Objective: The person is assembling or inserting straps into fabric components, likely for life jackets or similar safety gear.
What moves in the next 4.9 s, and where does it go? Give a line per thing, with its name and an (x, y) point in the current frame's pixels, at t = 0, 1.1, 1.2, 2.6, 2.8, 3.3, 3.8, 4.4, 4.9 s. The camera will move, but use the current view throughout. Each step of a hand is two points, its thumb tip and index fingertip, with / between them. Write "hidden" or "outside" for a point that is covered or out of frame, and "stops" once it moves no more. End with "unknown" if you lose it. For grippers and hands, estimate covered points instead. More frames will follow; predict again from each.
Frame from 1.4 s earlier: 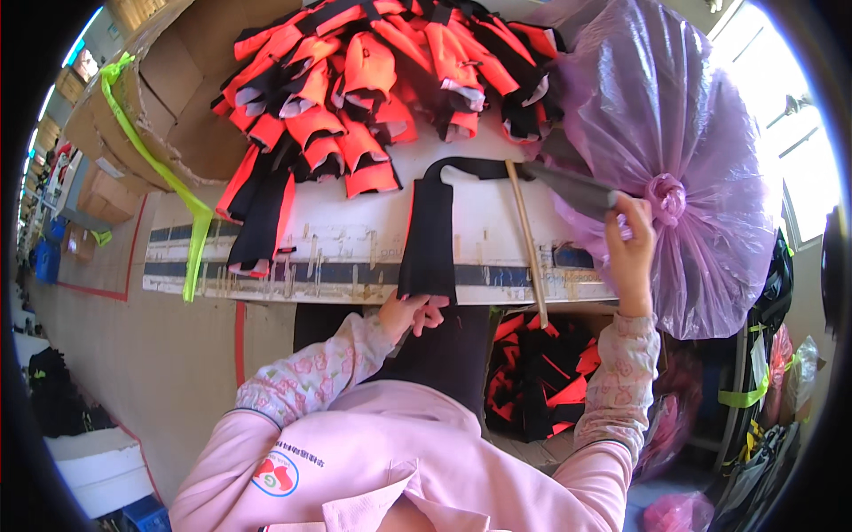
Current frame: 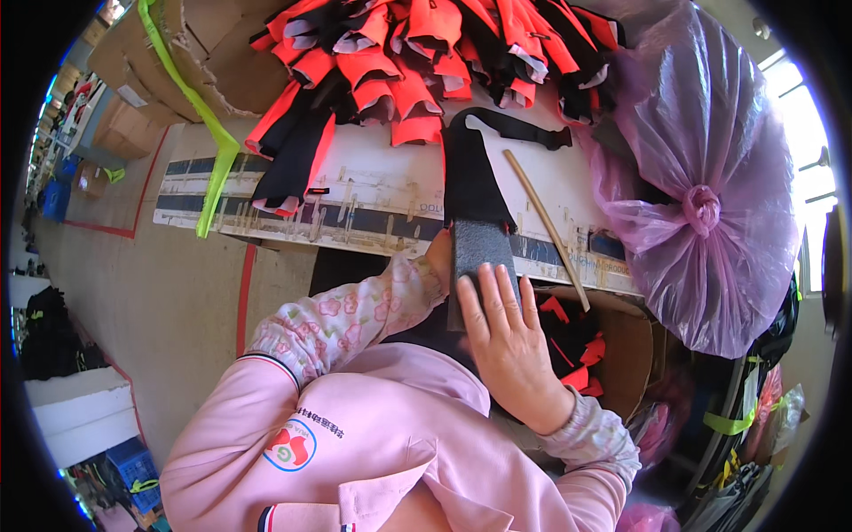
black and orange fabric sleeve with strap: (473, 180) (465, 216) (464, 216) (459, 217) (456, 219) (447, 203) (448, 204) (436, 202) (443, 220)
left hand: (477, 259)/(496, 253) (457, 274)/(462, 265) (455, 273)/(461, 265) (447, 284)/(445, 292) (449, 275)/(454, 285) (450, 271)/(455, 261) (425, 251)/(442, 261) (435, 267)/(440, 269) (435, 275)/(436, 282)
right hand: (477, 335)/(474, 284) (451, 292)/(451, 287) (448, 291)/(447, 284) (427, 293)/(431, 290) (433, 294)/(437, 293) (445, 271)/(438, 246) (439, 279)/(435, 254) (427, 239)/(436, 198) (423, 168)/(452, 136)

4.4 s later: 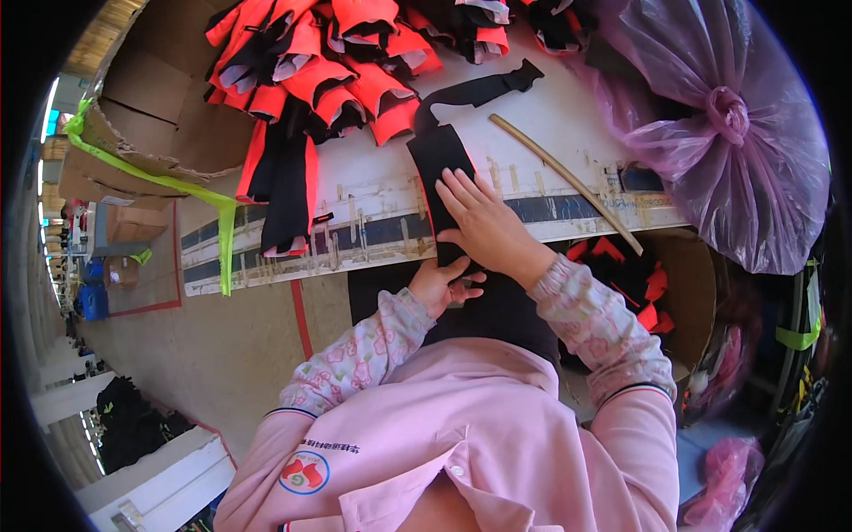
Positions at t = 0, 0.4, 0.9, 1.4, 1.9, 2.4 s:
black and orange fabric sleeve with strap: (446, 189) (459, 205) (723, 327) hidden hidden hidden
wooden stick: (568, 180) (568, 180) (568, 180) (548, 209) (587, 135) (597, 120)
black and orange fabric sleeve with strap: (288, 193) (288, 193) (288, 193) (292, 180) (351, 175) (330, 171)
left hand: (466, 256)/(473, 255) (469, 263)/(473, 269) (433, 245)/(432, 218) (292, 226)/(273, 211) (386, 263)/(374, 240) (389, 220)/(379, 213)
right hand: (448, 231)/(443, 186) (420, 159)/(438, 114) (741, 346)/(743, 292) (617, 236)/(611, 214) (625, 187)/(625, 165) (512, 65)/(509, 33)

